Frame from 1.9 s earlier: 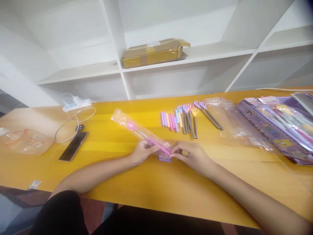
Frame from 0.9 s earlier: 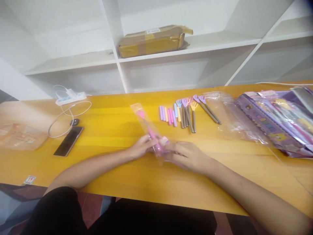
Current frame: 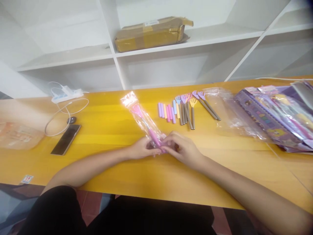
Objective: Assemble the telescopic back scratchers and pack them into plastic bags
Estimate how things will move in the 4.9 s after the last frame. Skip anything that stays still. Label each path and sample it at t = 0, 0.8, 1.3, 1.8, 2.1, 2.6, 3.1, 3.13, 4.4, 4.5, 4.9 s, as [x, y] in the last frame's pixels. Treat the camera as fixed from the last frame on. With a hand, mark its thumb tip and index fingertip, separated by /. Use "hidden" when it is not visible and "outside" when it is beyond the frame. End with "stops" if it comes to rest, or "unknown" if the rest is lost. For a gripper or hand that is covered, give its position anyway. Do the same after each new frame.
pink back scratcher: [148, 127] [147, 130] [150, 132] [149, 132] [149, 131] [151, 135] [156, 133] [156, 133] [151, 148] [149, 150] [152, 163]
clear plastic bag: [145, 123] [143, 124] [145, 125] [145, 125] [145, 125] [147, 128] [154, 126] [154, 126] [149, 143] [148, 147] [153, 160]
left hand: [163, 153]/[165, 147] [165, 152]/[167, 151] [164, 156]/[167, 154] [163, 157]/[168, 150] [161, 155]/[166, 152] [161, 155]/[160, 156] [158, 154]/[161, 153] [159, 154]/[162, 153] [141, 123]/[139, 122] [139, 119]/[136, 118] [149, 128]/[148, 127]
right hand: [163, 148]/[163, 144] [161, 152]/[165, 152] [163, 154]/[166, 159] [163, 152]/[165, 159] [164, 150]/[165, 158] [164, 151]/[165, 154] [163, 150]/[163, 152] [163, 149]/[162, 152] [163, 176]/[162, 177] [164, 174]/[165, 174] [162, 154]/[169, 147]

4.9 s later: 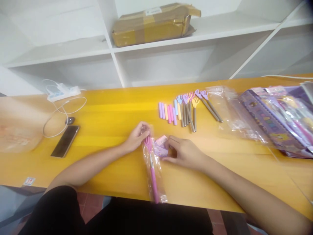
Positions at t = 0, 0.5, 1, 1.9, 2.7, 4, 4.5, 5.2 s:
pink back scratcher: [152, 168] [156, 179] [157, 183] [159, 183] [159, 182] [159, 181] [159, 178] [162, 176]
clear plastic bag: [153, 165] [157, 175] [157, 176] [159, 177] [159, 177] [160, 173] [160, 173] [163, 171]
small purple label card: [161, 151] [171, 132] [163, 153] [165, 147] [174, 139] [183, 130] [175, 130] [168, 129]
left hand: [150, 132]/[148, 130] [157, 145]/[158, 138] [159, 151]/[161, 139] [159, 155]/[157, 136] [158, 154]/[163, 151] [158, 150]/[163, 135] [156, 152]/[165, 133] [151, 135]/[165, 127]
right hand: [163, 158]/[170, 151] [174, 136]/[177, 139] [169, 150]/[169, 151] [168, 147]/[171, 150] [172, 141]/[176, 142] [175, 133]/[178, 135] [178, 134]/[178, 143] [172, 132]/[178, 139]

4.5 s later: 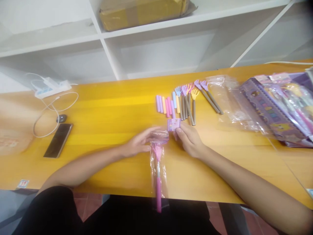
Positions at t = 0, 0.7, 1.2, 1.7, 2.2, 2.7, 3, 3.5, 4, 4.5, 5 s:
small purple label card: [174, 125] [166, 124] [168, 120] [163, 127] [161, 128] [160, 132] [160, 134] [158, 136] [158, 138] [160, 139] [159, 141]
left hand: [154, 149]/[163, 128] [148, 131]/[163, 122] [149, 137]/[164, 124] [148, 137]/[163, 125] [141, 132]/[158, 126] [141, 132]/[161, 127] [141, 132]/[161, 125] [142, 132]/[161, 125] [144, 134]/[163, 127] [147, 137]/[158, 118] [151, 143]/[166, 135]
right hand: [177, 128]/[177, 137] [171, 127]/[177, 133] [174, 123]/[180, 128] [171, 125]/[170, 125] [169, 127]/[170, 127] [169, 130]/[167, 129] [169, 133]/[164, 130] [166, 138]/[158, 130] [164, 141]/[156, 133] [165, 133]/[163, 129] [169, 135]/[163, 135]

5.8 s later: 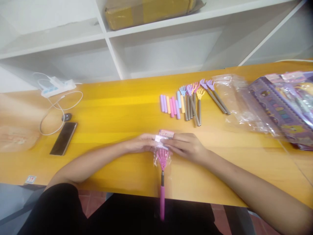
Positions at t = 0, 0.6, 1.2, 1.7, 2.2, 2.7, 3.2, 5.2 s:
left hand: [160, 145]/[168, 144] [161, 145]/[170, 142] [162, 148]/[169, 145] [161, 145]/[167, 145] [163, 149]/[169, 148] [163, 149]/[169, 143] [161, 147]/[168, 139] [160, 160]/[163, 166]
right hand: [169, 146]/[162, 142] [168, 148]/[162, 144] [169, 154]/[163, 146] [167, 151]/[161, 148] [170, 150]/[170, 153] [171, 152]/[178, 156] [175, 148]/[178, 152] unknown

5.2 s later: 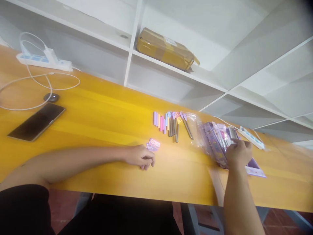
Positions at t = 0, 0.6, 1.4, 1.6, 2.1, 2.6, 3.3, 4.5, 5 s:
purple claw back scratcher with metal shaft: [188, 127] [188, 125] [151, 113] [151, 112] [145, 111] [162, 117] [200, 133] [190, 138] [191, 137]
purple handle grip: [155, 118] [155, 118] hidden hidden hidden [142, 134] [143, 138] [143, 145] [144, 146]
left hand: [150, 163]/[152, 168] [147, 162]/[151, 168] [145, 163]/[150, 168] [146, 163]/[150, 169] [147, 163]/[151, 167] [158, 150]/[153, 148] [156, 139]/[152, 145] [157, 146]/[158, 141] [156, 148]/[159, 139]

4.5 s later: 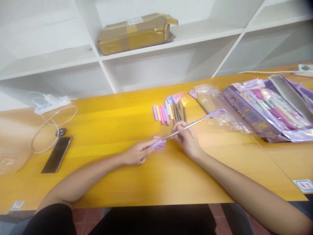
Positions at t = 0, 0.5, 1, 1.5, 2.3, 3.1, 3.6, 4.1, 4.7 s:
purple claw back scratcher with metal shaft: [193, 125] [193, 124] [189, 124] [186, 151] [185, 145] [186, 148] [183, 143] [190, 132] [187, 128]
purple handle grip: [154, 144] [155, 144] [155, 144] [155, 154] [159, 161] [159, 159] [158, 153] [155, 147] [157, 143]
left hand: [155, 148]/[160, 139] [155, 149]/[160, 137] [154, 147]/[159, 137] [155, 156]/[163, 148] [157, 163]/[164, 163] [155, 160]/[164, 160] [155, 154]/[161, 156] [152, 146]/[157, 152] [152, 143]/[158, 142]
right hand: [177, 125]/[175, 131] [175, 127]/[173, 132] [197, 114]/[187, 121] [190, 119]/[184, 131] [187, 120]/[184, 126] [193, 123]/[185, 135] [193, 121]/[184, 132] [202, 112]/[192, 123] [199, 110]/[188, 121]

